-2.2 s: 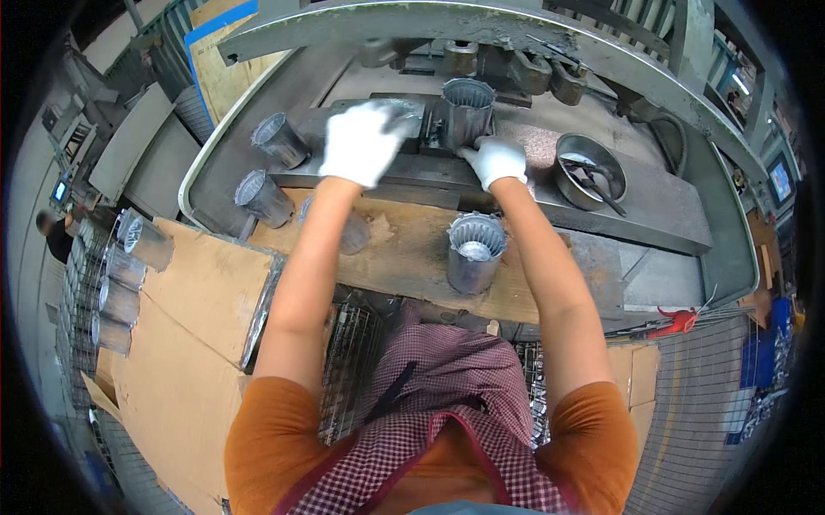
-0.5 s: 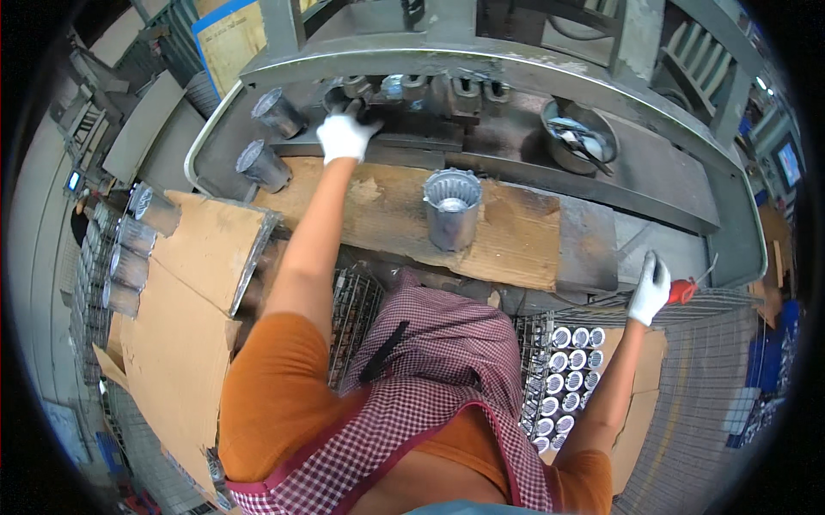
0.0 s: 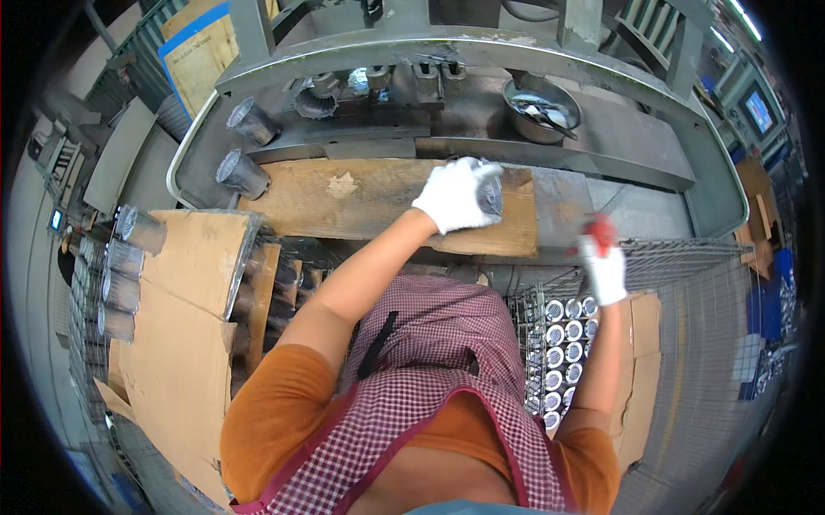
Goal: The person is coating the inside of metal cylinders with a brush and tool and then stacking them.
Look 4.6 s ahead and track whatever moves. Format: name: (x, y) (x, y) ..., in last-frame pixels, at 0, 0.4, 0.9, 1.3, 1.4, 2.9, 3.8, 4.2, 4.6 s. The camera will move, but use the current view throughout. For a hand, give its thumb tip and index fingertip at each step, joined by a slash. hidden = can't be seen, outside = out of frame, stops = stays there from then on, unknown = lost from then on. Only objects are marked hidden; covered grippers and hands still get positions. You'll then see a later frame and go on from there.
finned metal cylinder: (482, 194) (483, 198) (468, 201) (469, 201) (468, 200) (419, 191) stops
red air blow gun: (601, 233) (520, 251) (508, 247) (513, 244) (501, 255) (634, 240) (658, 244) stops
dark-handled brush: (554, 125) (554, 125) (554, 125) (554, 125) (554, 125) hidden (552, 115) (445, 55) (536, 44)
left hand: (494, 216)/(496, 171) (492, 222)/(498, 185) (477, 224)/(476, 185) stops
right hand: (580, 238)/(589, 226) (503, 259)/(514, 245) (494, 259)/(518, 257) (498, 255)/(517, 252) (490, 261)/(504, 251) (627, 239)/(621, 238) (554, 123)/(563, 122) (468, 64)/(475, 65) (541, 53)/(551, 51)

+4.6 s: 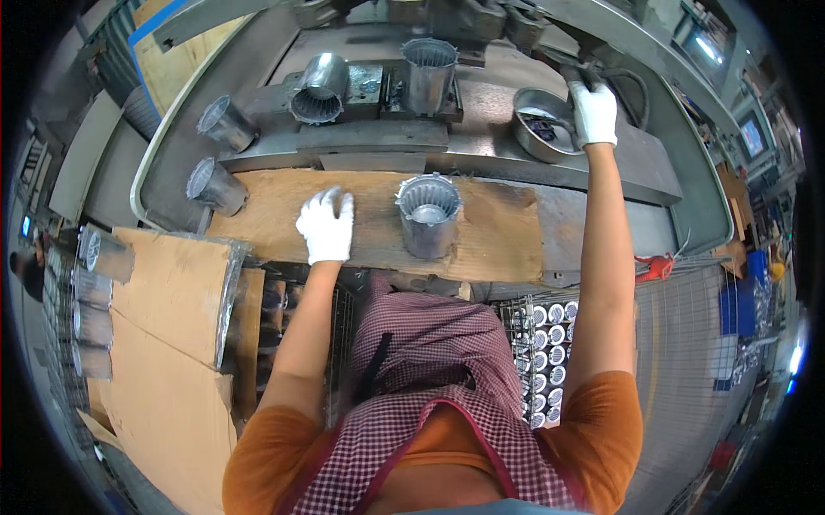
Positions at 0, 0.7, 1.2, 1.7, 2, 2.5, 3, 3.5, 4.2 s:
finned metal cylinder: (428, 216) (429, 208) (492, 299) (541, 335) (562, 344) (587, 338) (594, 310) (584, 310) hidden
dark-handled brush: (567, 64) (573, 150) (563, 143) stops
left hand: (349, 200)/(336, 190) (433, 243)/(413, 214) (471, 344)/(473, 306) (529, 401)/(534, 343) (564, 323)/(572, 273) (610, 269)/(601, 257) (553, 244)/(558, 236) (555, 246)/(560, 238) (609, 285)/(605, 273)
right hand: (567, 73)/(574, 70) (575, 164)/(595, 153) (540, 300)/(558, 280) (577, 341)/(530, 305) (578, 357)/(559, 343) (583, 336)/(593, 352) (589, 309)/(598, 313) (579, 309)/(581, 315) (619, 264)/(632, 253)

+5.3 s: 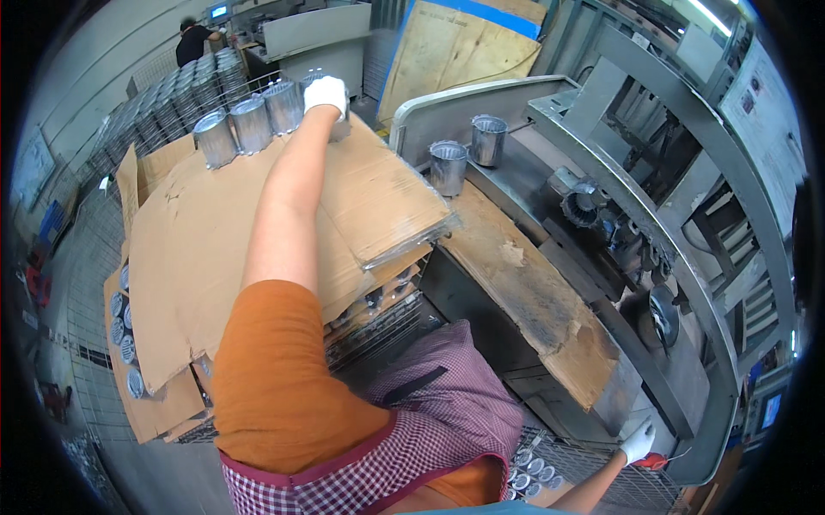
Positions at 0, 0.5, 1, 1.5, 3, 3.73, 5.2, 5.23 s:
finned metal cylinder: (329, 106) (335, 149) (349, 190) (496, 187) (489, 209) stops
left hand: (343, 98)/(335, 90) (362, 115)/(344, 101) (389, 159)/(366, 150) (504, 166)/(488, 160) (533, 269)/(534, 254) (529, 265)/(531, 247) (524, 265)/(517, 256) (524, 265)/(518, 256)

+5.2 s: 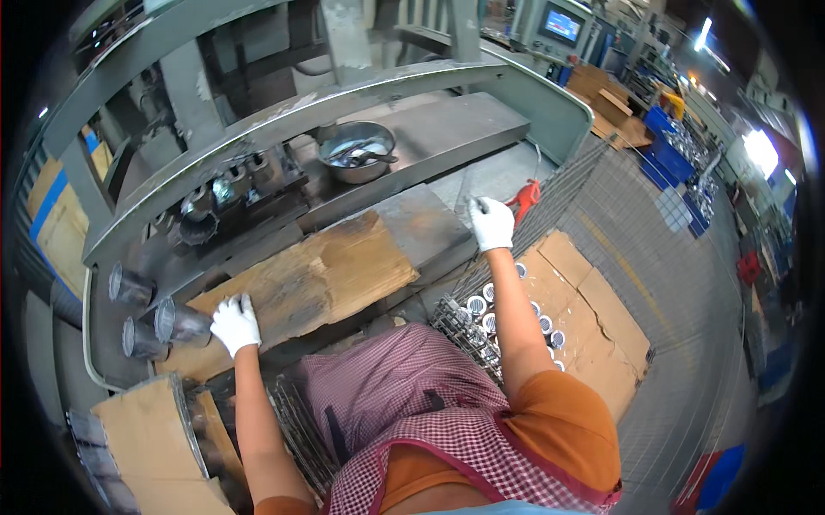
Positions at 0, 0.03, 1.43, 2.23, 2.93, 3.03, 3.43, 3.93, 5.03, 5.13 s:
finned metal cylinder: hidden hidden (269, 163) (277, 182) (293, 275) stops
finned metal cylinder: (197, 220) (197, 220) (197, 220) (197, 220) (170, 231) (196, 215) (226, 177) (232, 192) stops
finned metal cylinder: (183, 323) (183, 323) (183, 323) (183, 323) (183, 323) (183, 323) (183, 323) (184, 325) (169, 242) (168, 242)
left hand: (245, 298)/(237, 299) (245, 298)/(237, 299) (250, 294)/(239, 292) (247, 289)/(240, 286) (191, 227)/(183, 239) (211, 226)/(200, 231) (229, 189)/(217, 186) (192, 298)/(184, 313) (199, 227)/(184, 234) (201, 227)/(182, 239)
right hand: (469, 199)/(478, 208) (469, 199)/(478, 208) (472, 193)/(483, 194) (256, 170)/(268, 160) (290, 244)/(294, 235) (279, 230)/(285, 225) (246, 210)/(264, 202) (250, 213)/(265, 206) (471, 193)/(474, 191) (469, 192)/(472, 189)

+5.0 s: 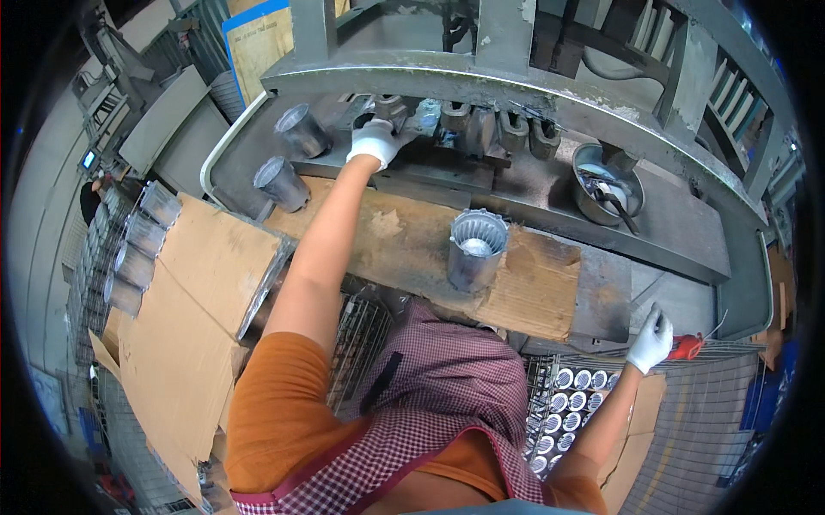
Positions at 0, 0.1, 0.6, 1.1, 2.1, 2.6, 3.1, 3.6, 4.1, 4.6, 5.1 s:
finned metal cylinder: (476, 250) (476, 250) (493, 245) (532, 274) (513, 277) (462, 244) (456, 247) stops
red air blow gun: (686, 348) (686, 348) (690, 334) (558, 325) (530, 327) (677, 312) (680, 350) stops
dark-handled brush: (620, 211) (620, 211) (620, 211) (620, 211) (620, 211) (620, 211) (620, 211) (623, 208) (603, 207) (449, 106) (527, 110)
left hand: (413, 131)/(393, 125) (416, 133)/(388, 128) (509, 266)/(491, 214) (534, 300)/(552, 272) (513, 301)/(516, 271) (468, 267)/(451, 229) (391, 214)/(377, 200) (394, 219)/(385, 210) stops
right hand: (655, 307)/(658, 306) (655, 305)/(658, 303) (682, 321)/(694, 323) (539, 330)/(549, 319) (512, 336)/(532, 333) (660, 307)/(662, 310) (668, 330)/(693, 342) (624, 218)/(639, 223) (608, 234)/(609, 247) (452, 114)/(478, 121) (538, 119)/(557, 129)

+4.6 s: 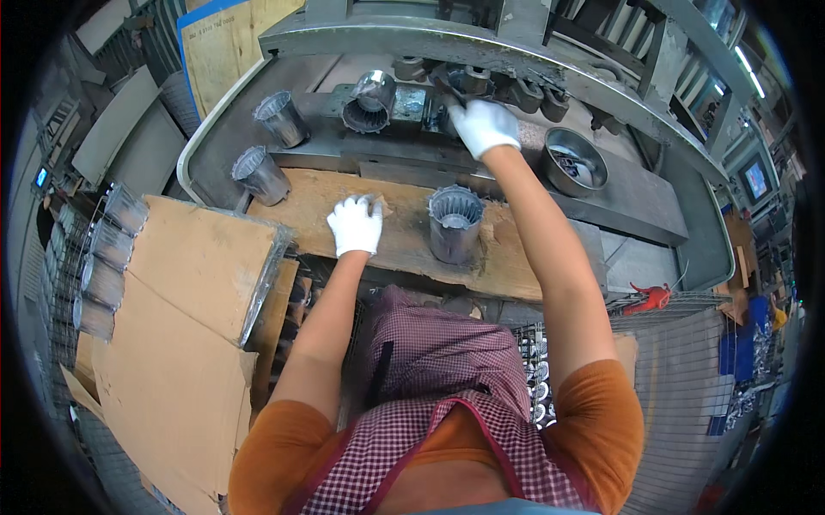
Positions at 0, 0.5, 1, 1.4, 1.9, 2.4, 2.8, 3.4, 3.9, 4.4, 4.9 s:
finned metal cylinder: (455, 224) (455, 224) (455, 224) (447, 219) (551, 267) (624, 363) (572, 434) (540, 472) (519, 469) (554, 462) hidden
dark-handled brush: (451, 91) (523, 96) (615, 145) (604, 170) (599, 187) hidden hidden hidden hidden hidden hidden
left hand: (378, 205)/(368, 199) (378, 206)/(369, 201) (382, 201)/(377, 187) (450, 250)/(433, 219) (536, 312)/(530, 284) (588, 397)/(616, 352) (628, 290)/(630, 261) (616, 255)/(606, 245) (620, 248)/(611, 238) (618, 281)/(611, 270) (624, 308)/(616, 297)
right hand: (448, 99)/(466, 107) (523, 105)/(536, 114) (610, 150)/(613, 151) (596, 176)/(597, 175) (592, 276)/(603, 268) (617, 409)/(606, 368) (569, 437)/(565, 442) (530, 468)/(538, 482) (513, 465)/(518, 473) (557, 420)/(569, 423) (647, 289)/(658, 276)

